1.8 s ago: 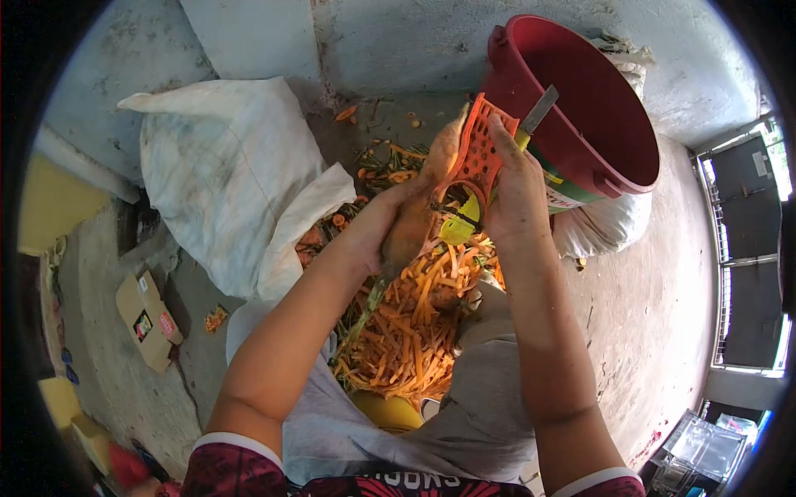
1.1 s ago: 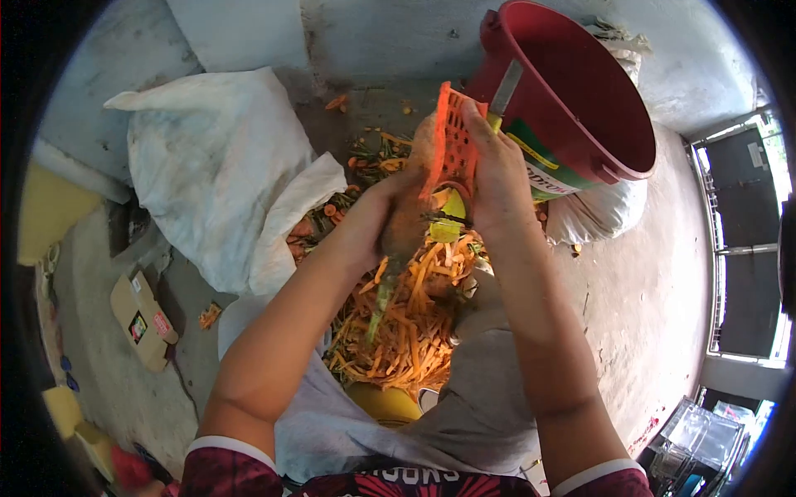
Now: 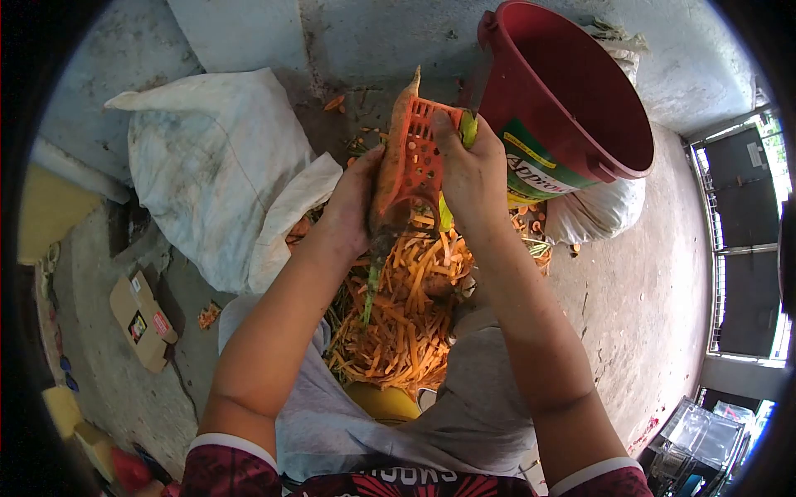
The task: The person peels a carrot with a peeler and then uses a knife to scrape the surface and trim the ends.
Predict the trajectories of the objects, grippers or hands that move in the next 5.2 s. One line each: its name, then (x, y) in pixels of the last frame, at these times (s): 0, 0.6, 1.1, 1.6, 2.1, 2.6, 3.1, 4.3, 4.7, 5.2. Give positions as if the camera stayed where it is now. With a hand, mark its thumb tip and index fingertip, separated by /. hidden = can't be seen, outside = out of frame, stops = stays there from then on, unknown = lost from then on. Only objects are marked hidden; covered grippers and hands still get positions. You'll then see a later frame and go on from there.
long carrot with green stem: (391, 171) (397, 168) (389, 216) (436, 216) (408, 222) (436, 231) (407, 227) (402, 220) (436, 222) (407, 199)
orange plastic peeler: (420, 162) (444, 129) (398, 170) (560, 122) (414, 170) (514, 113) (440, 130) (419, 165) (572, 121) (440, 156)
knife with yellow-green handle: (469, 124) (500, 108) (449, 139) (607, 129) (468, 143) (563, 114) (502, 115) (465, 142) (617, 131) (492, 134)
left hand: (380, 150)/(410, 148) (384, 151)/(415, 158) (385, 157)/(412, 165) (422, 193)/(439, 216) (397, 160)/(425, 171) (424, 197)/(442, 227) (412, 186)/(430, 201) (404, 170)/(429, 184) (423, 187)/(444, 209) (403, 166)/(429, 179)
right hand: (438, 114)/(435, 131) (464, 97)/(460, 112) (426, 126)/(436, 126) (592, 107)/(586, 116) (440, 126)/(443, 129) (541, 98)/(540, 108) (474, 96)/(470, 105) (443, 124)/(456, 127) (598, 107)/(596, 116) (459, 120)/(463, 126)

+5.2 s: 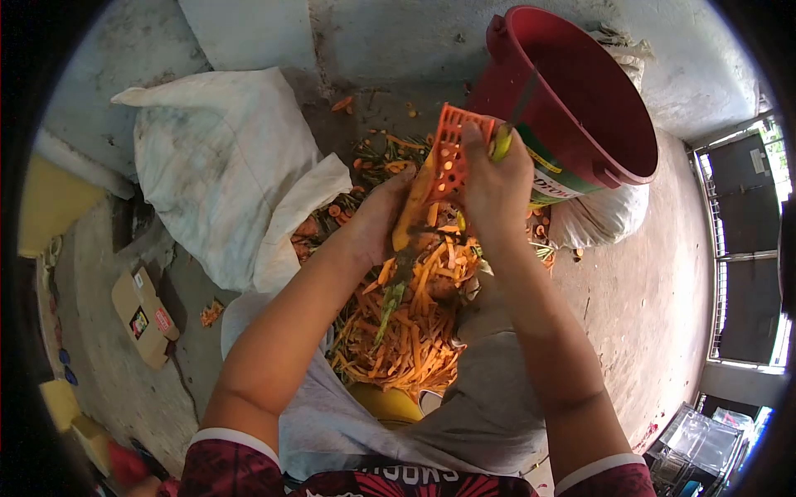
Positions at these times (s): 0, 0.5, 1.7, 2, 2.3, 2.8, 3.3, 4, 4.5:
long carrot with green stem: (417, 201) (443, 227) (409, 221) (399, 227) (432, 218) (422, 198) (411, 191) (412, 199) (403, 172)
orange plastic peeler: (451, 159) (515, 120) (423, 171) (408, 175) (517, 117) (537, 113) (514, 118) (456, 137) (537, 119)
knife with yellow-green handle: (502, 139) (561, 120) (470, 150) (454, 162) (564, 124) (591, 122) (570, 117) (509, 117) (587, 109)
left hand: (413, 168)/(439, 182) (432, 198)/(453, 222) (406, 173)/(431, 182) (403, 172)/(427, 180) (423, 184)/(441, 210) (432, 200)/(432, 204) (427, 195)/(422, 195) (427, 197)/(425, 194) (423, 190)/(415, 184)
right hand: (470, 125)/(474, 130) (540, 106)/(540, 110) (445, 133)/(453, 134) (431, 146)/(446, 136) (539, 104)/(545, 110) (568, 96)/(563, 101) (544, 94)/(536, 105) (481, 101)/(476, 113) (549, 92)/(539, 95)

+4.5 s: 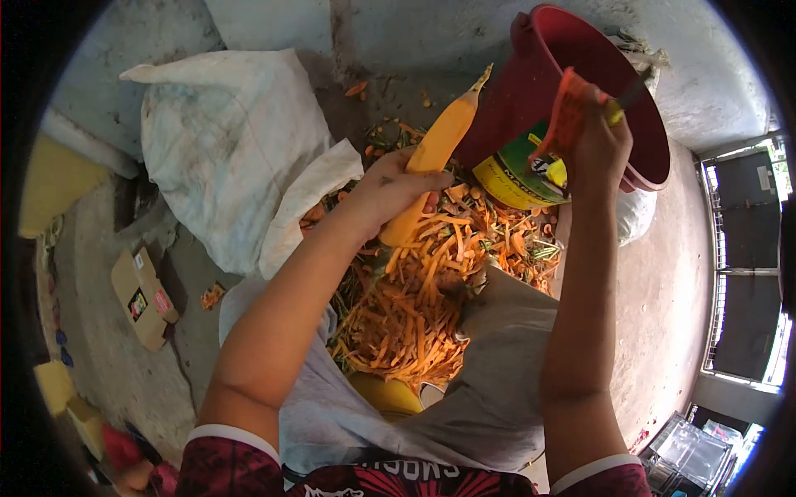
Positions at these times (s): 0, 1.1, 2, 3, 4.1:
long carrot with green stem: (429, 159) (481, 198) (411, 139) (418, 160) (432, 159)
orange plastic peeler: (566, 118) (482, 227) (499, 150) (456, 205) (552, 130)
knife with yellow-green handle: (614, 113) hidden (530, 121) (473, 163) (590, 143)
left hand: (450, 178)/(440, 172) (482, 216)/(473, 195) (347, 212)/(427, 104) (435, 187)/(423, 178) (444, 186)/(430, 163)
right hand: (580, 93)/(569, 95) (461, 196)/(462, 193) (507, 116)/(497, 101) (458, 163)/(463, 154) (571, 118)/(563, 125)

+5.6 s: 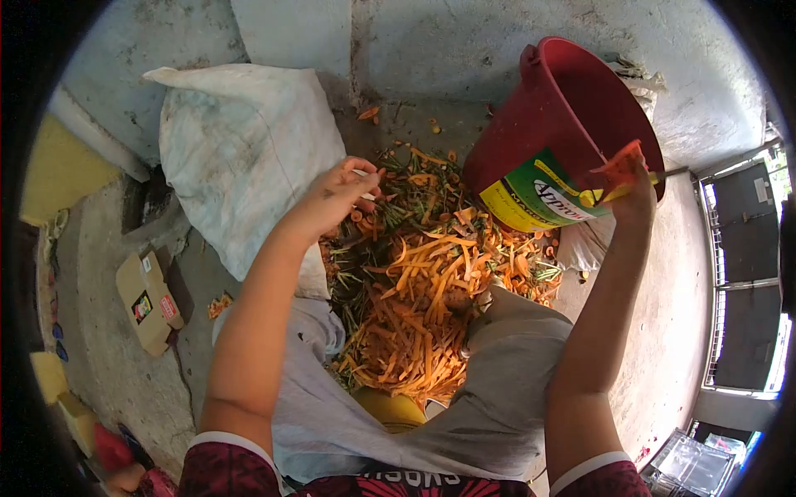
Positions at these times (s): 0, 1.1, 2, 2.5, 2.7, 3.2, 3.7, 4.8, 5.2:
orange plastic peeler: (619, 168) (496, 193) (519, 187) (547, 189) (533, 192) (484, 194) (470, 204) (482, 208) (550, 178)
knife with yellow-green handle: (649, 179) (529, 175) (552, 173) (581, 180) (569, 181) (528, 174) (516, 189) (530, 198) (583, 183)
thick stubby carrot: hidden hidden (400, 224) (398, 191) (414, 234) (449, 229) (454, 246) (458, 250) (479, 270)
left hand: (376, 173)/(374, 175) (344, 240)/(337, 232) (399, 235)/(386, 223) (367, 154)/(410, 149) (409, 202)/(427, 187) (445, 190)/(467, 195) (455, 191)/(476, 198) (456, 198)/(478, 207) (485, 236)/(497, 257)
right hand: (643, 156)/(630, 146) (506, 164)/(503, 175) (531, 162)/(525, 173) (565, 166)/(555, 172) (556, 167)/(545, 174) (499, 159)/(492, 167) (500, 168)/(501, 170) (512, 178)/(511, 180) (570, 172)/(572, 176)

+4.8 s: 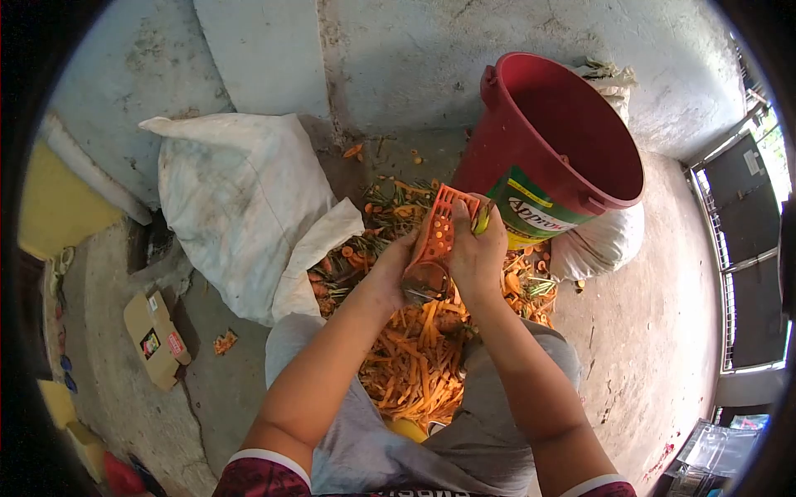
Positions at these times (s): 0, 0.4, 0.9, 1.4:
orange plastic peeler: (437, 234) (507, 195) (458, 225) (435, 240)
knife with yellow-green handle: (481, 217) (541, 194) (500, 215) (474, 222)
thick stubby carrot: (424, 275) (445, 291) (422, 267) (426, 277)
left hand: (417, 227)/(440, 233) (446, 259)/(461, 277) (422, 230)/(442, 239) (424, 233)/(443, 243)
right hand: (459, 201)/(463, 203) (525, 186)/(529, 189) (480, 195)/(482, 195) (457, 211)/(465, 208)

